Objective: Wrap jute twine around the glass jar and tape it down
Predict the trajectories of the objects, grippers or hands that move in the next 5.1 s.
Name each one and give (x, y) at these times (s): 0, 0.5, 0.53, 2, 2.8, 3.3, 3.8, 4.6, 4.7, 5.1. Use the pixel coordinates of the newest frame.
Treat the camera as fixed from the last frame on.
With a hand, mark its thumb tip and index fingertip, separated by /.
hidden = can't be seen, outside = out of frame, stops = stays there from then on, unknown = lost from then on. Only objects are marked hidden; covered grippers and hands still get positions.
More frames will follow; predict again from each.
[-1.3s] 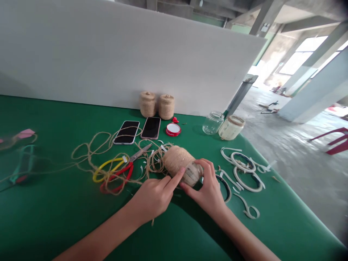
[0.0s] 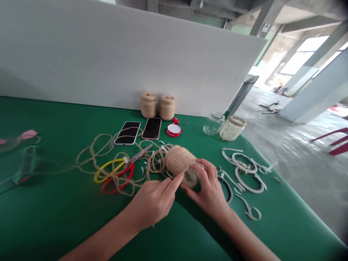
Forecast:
glass jar partly wrapped in jute twine: (182, 165) (184, 163) (184, 163) (199, 159) (215, 159) (219, 160) (221, 161) (183, 166) (184, 165) (187, 163)
long strand of jute twine: (130, 183) (131, 185) (131, 185) (123, 173) (123, 173) (123, 173) (123, 173) (137, 180) (138, 179) (134, 175)
small tangled bundle of jute twine: (159, 158) (159, 158) (159, 158) (170, 163) (183, 160) (180, 166) (173, 129) (190, 129) stops
left hand: (172, 189)/(184, 175) (173, 186)/(185, 170) (172, 186)/(185, 170) (168, 175)/(167, 173) (179, 150)/(178, 149) (187, 177)/(192, 173) (173, 121)/(174, 119) (183, 194)/(183, 183) (180, 194)/(187, 184) (173, 181)/(188, 168)
right hand: (186, 184)/(190, 166) (189, 179)/(196, 161) (189, 179)/(196, 161) (199, 176)/(211, 154) (209, 181)/(238, 164) (214, 183)/(246, 167) (215, 185)/(248, 166) (188, 183)/(192, 157) (189, 182)/(194, 156) (191, 177)/(201, 151)

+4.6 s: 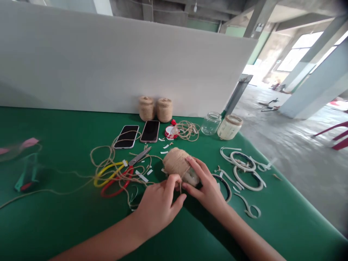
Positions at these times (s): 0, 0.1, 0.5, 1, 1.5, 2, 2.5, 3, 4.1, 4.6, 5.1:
long strand of jute twine: (136, 182) (138, 182) (133, 178) (132, 177) (131, 178) (130, 179) (129, 179) (129, 179) (129, 181) stops
left hand: (180, 194)/(181, 183) (178, 194)/(184, 184) (171, 182)/(185, 168) (175, 186)/(186, 169) (170, 182)/(187, 167) (172, 185)/(184, 170) (172, 186)/(184, 171) (170, 187)/(184, 172) (166, 186)/(185, 171) (168, 187)/(185, 172) (166, 189)/(185, 172)
right hand: (186, 183)/(189, 157) (187, 182)/(191, 156) (189, 177)/(198, 151) (189, 177)/(199, 154) (190, 181)/(195, 162) (186, 181)/(194, 163) (187, 185)/(190, 167) (187, 185)/(192, 165) (187, 182)/(196, 162) (185, 184)/(197, 161) (188, 181)/(200, 162)

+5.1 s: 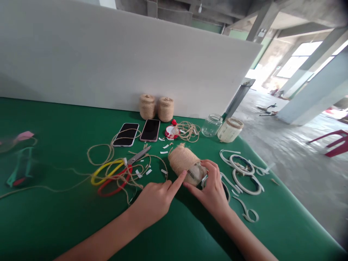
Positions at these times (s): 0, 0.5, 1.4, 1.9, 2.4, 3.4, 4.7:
right hand: (187, 183)/(201, 164) (191, 180)/(201, 164) (191, 177)/(195, 165) (186, 187)/(193, 166) (192, 175)/(198, 163) (194, 174)/(200, 162) (187, 185)/(197, 164)

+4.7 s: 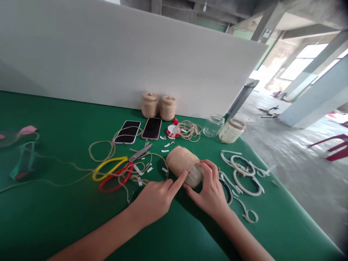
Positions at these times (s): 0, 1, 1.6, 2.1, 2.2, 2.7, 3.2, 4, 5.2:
right hand: (188, 184)/(198, 164) (188, 184)/(196, 165) (194, 178)/(202, 161) (190, 178)/(201, 163) (192, 176)/(201, 163) (189, 183)/(200, 161) (193, 176)/(199, 164) (190, 179)/(200, 163) (191, 179)/(200, 162)

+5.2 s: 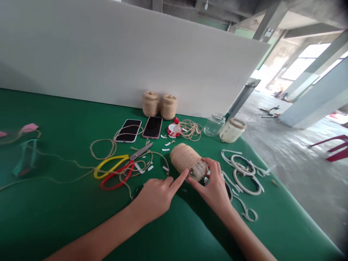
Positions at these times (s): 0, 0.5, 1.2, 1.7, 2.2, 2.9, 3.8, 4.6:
long strand of jute twine: (130, 174) (130, 174) (130, 174) (130, 174) (130, 174) (135, 181) stops
left hand: (166, 188)/(187, 172) (166, 188)/(187, 172) (168, 188)/(188, 172) (169, 188)/(188, 173) (168, 189)/(188, 173) (123, 133)/(123, 136) (117, 134)/(126, 131) (116, 134)/(123, 130)

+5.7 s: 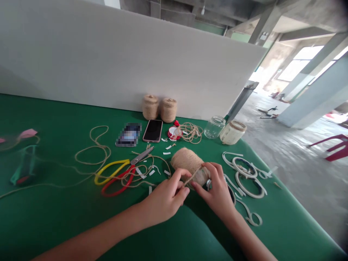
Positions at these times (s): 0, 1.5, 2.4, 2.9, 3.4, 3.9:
glass jar partly wrapped in jute twine: (190, 166) (189, 167) (185, 170) stops
left hand: (188, 188)/(192, 179) (173, 194)/(192, 175) stops
right hand: (195, 181)/(202, 165) (191, 185)/(201, 166) (188, 188)/(199, 168) (189, 191)/(196, 167) (190, 185)/(200, 164) (189, 188)/(198, 165)

